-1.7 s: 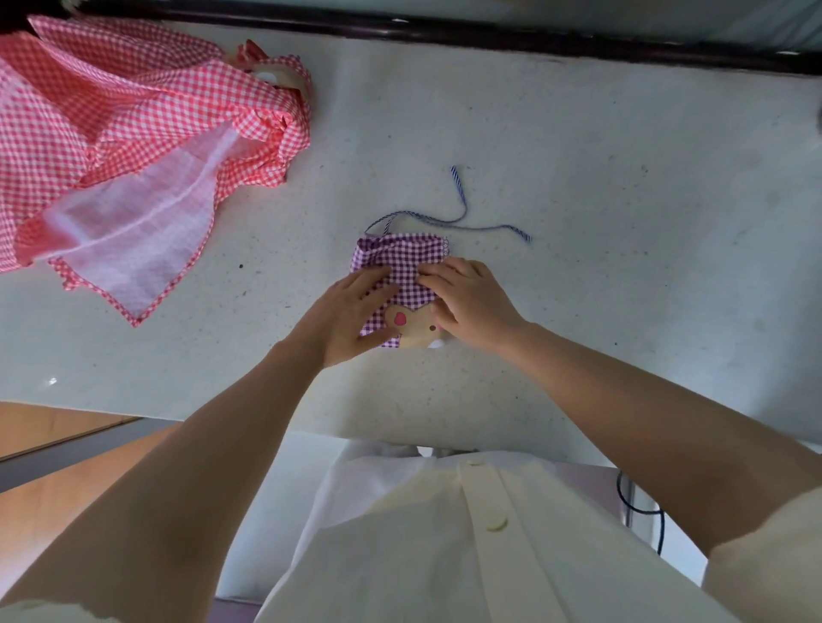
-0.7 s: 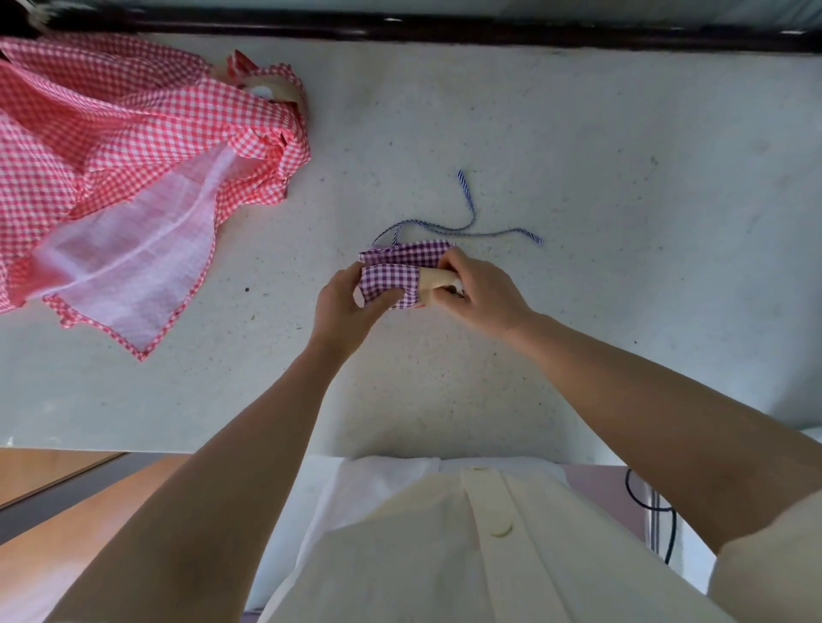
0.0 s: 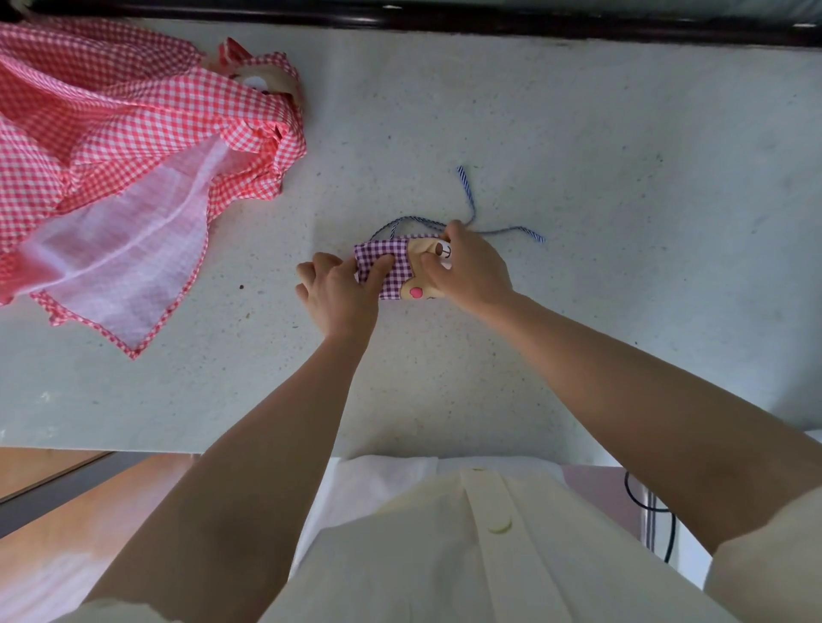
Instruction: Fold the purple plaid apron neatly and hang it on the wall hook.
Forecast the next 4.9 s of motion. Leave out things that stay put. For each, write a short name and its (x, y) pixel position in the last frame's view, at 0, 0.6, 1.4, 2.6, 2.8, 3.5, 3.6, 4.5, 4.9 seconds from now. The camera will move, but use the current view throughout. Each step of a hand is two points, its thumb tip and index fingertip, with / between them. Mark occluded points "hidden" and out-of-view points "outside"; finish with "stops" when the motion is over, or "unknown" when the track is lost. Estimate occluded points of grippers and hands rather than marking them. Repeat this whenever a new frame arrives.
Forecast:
purple plaid apron: (402, 267) (396, 275) (371, 293) (411, 361) (414, 363) (387, 305) (380, 304) (422, 370) (440, 398)
left hand: (387, 254)/(366, 272) (401, 275)/(396, 297) (379, 288)/(384, 289) (423, 353)/(407, 312) (423, 359)/(414, 334) (386, 297)/(391, 299) (379, 295)/(386, 296) (429, 395)/(426, 383) (449, 393)/(440, 387)
right hand: (425, 251)/(444, 243) (423, 277)/(435, 282) (415, 284)/(403, 270) (413, 339)/(414, 317) (411, 334)/(421, 316) (435, 305)/(427, 313) (439, 297)/(429, 312) (449, 366)/(447, 363) (430, 343)/(464, 349)

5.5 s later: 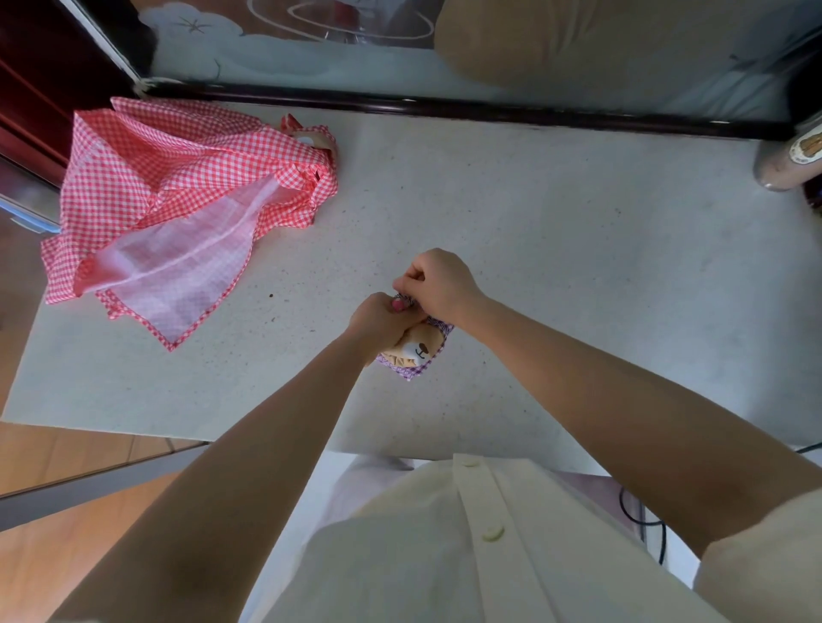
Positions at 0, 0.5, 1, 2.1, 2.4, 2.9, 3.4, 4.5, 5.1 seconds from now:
purple plaid apron: (417, 337) (408, 302) (419, 296) (421, 289) (413, 288) (423, 315) (435, 320) (437, 326) (437, 328)
left hand: (422, 303)/(412, 322) (408, 291)/(393, 299) (408, 291)/(408, 291) (393, 268)/(397, 280) (382, 272)/(391, 273) (412, 303)/(412, 311) (427, 303)/(427, 310) (440, 315)/(429, 327) (439, 306)/(435, 324)
right hand: (394, 280)/(411, 293) (411, 287)/(421, 289) (421, 291)/(446, 309) (431, 280)/(432, 290) (419, 291)/(419, 288) (450, 339)/(431, 319) (427, 332)/(444, 321) (439, 304)/(459, 310) (444, 320)/(446, 309)

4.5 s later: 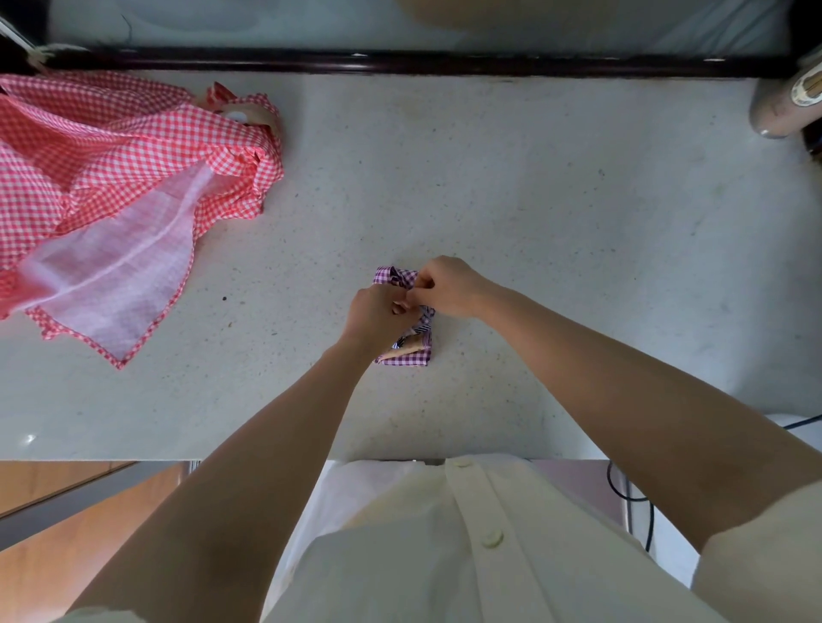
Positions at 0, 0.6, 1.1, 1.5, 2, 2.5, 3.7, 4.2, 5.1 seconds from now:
left hand: (411, 308)/(400, 321) (409, 298)/(407, 317) (404, 311)/(406, 311) (405, 317)/(409, 310) (403, 313)/(407, 314) (405, 299)/(401, 316) (413, 304)/(411, 307) (419, 306)/(404, 311) (408, 298)/(408, 315)
right hand: (408, 296)/(431, 304) (416, 314)/(417, 301) (419, 308)/(416, 306) (420, 306)/(421, 318) (419, 307)/(435, 320) (420, 306)/(417, 315) (411, 298)/(421, 305) (431, 304)/(434, 302) (419, 306)/(439, 322)

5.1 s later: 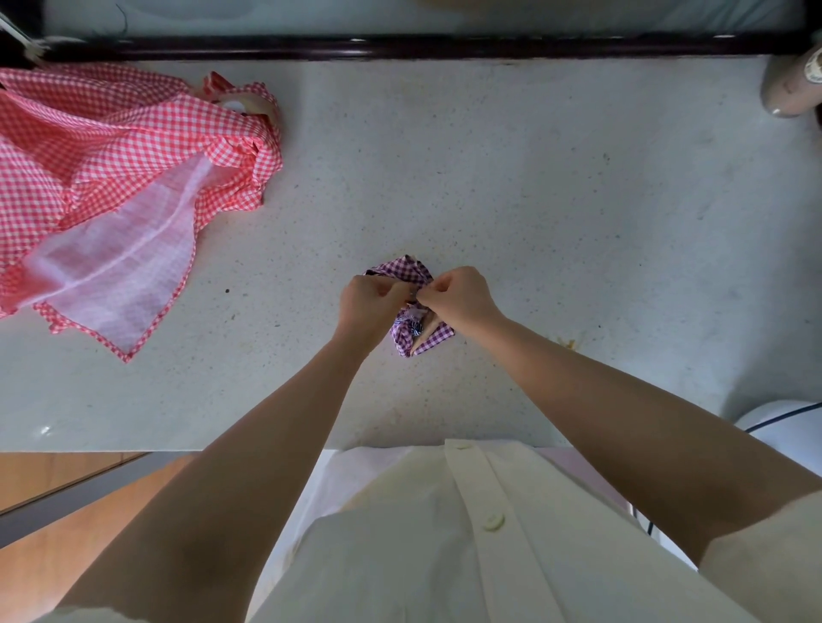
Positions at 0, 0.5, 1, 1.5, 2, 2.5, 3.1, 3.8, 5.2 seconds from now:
purple plaid apron: (412, 308) (414, 309) (416, 311) (414, 308) (416, 306) (477, 253) (496, 284) (668, 241) hidden
left hand: (409, 288)/(410, 304) (386, 294)/(394, 287) (411, 294)/(411, 290) (396, 299)/(395, 296) (399, 294)/(399, 294) (489, 264)/(464, 241) (537, 214)/(495, 246) (752, 81)/(692, 158) unknown
right hand: (421, 296)/(441, 312) (416, 294)/(424, 298) (422, 294)/(420, 298) (430, 293)/(433, 294) (415, 311)/(431, 310) (510, 235)/(503, 272) (472, 267)/(489, 285) (755, 174)/(670, 229) unknown

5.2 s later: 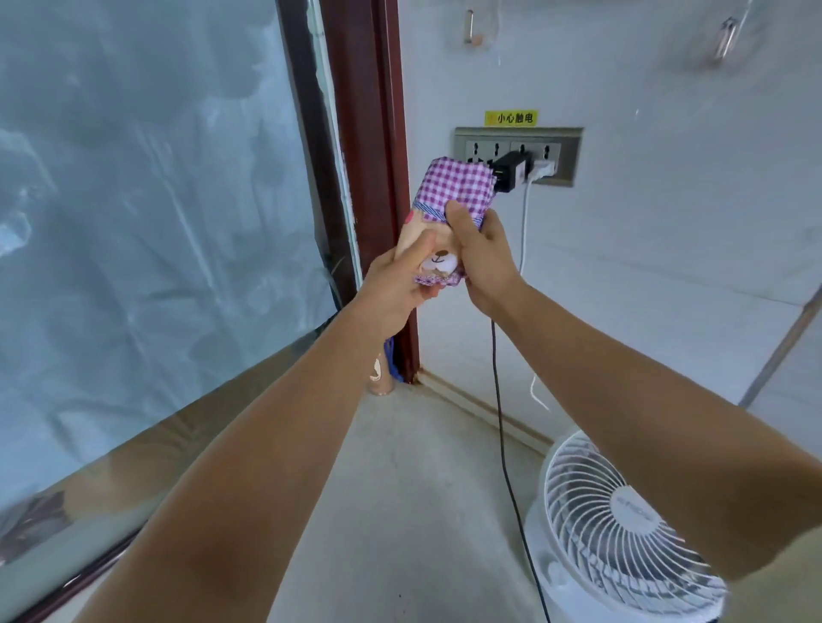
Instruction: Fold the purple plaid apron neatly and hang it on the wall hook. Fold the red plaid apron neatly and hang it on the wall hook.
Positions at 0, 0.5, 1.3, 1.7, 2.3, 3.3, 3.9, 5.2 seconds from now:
purple plaid apron: (444, 221) (497, 139) outside outside (468, 3) (464, 42) (466, 45) hidden
left hand: (438, 235)/(441, 246) (486, 136)/(468, 132) (449, 18)/(430, 11) outside (459, 4)/outside (457, 41)/(441, 35) (459, 82)/(440, 87) outside
right hand: (448, 207)/(449, 213) (497, 131)/(486, 140) outside outside outside/(480, 20) (468, 40)/(482, 41) (481, 79)/(495, 71) outside

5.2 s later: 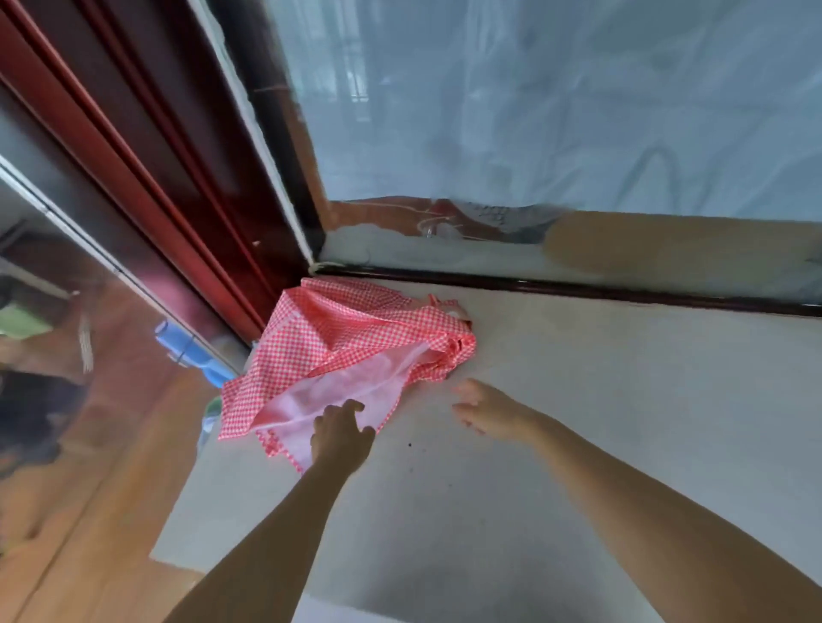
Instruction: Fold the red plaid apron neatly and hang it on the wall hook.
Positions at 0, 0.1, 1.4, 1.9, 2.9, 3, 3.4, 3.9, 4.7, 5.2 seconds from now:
red plaid apron: (344, 357) (338, 359) (453, 489) (464, 506) (527, 448) (541, 443) (496, 425) (504, 429) (465, 434) (467, 440)
left hand: (369, 427)/(360, 406) (346, 427)/(335, 402) (360, 429)/(342, 419) (419, 460)/(389, 434) (525, 404)/(487, 394) (551, 425)/(510, 388) (448, 387)/(442, 387) (497, 396)/(483, 384) (427, 418)/(418, 388) (424, 384)/(423, 377)
right hand: (453, 407)/(448, 392) (435, 374)/(431, 345) (480, 405)/(489, 405) (522, 431)/(536, 399) (639, 376)/(630, 372) (608, 384)/(602, 375) (634, 413)/(638, 396) (583, 460)/(580, 437) (492, 412)/(511, 405) (542, 423)/(551, 400)

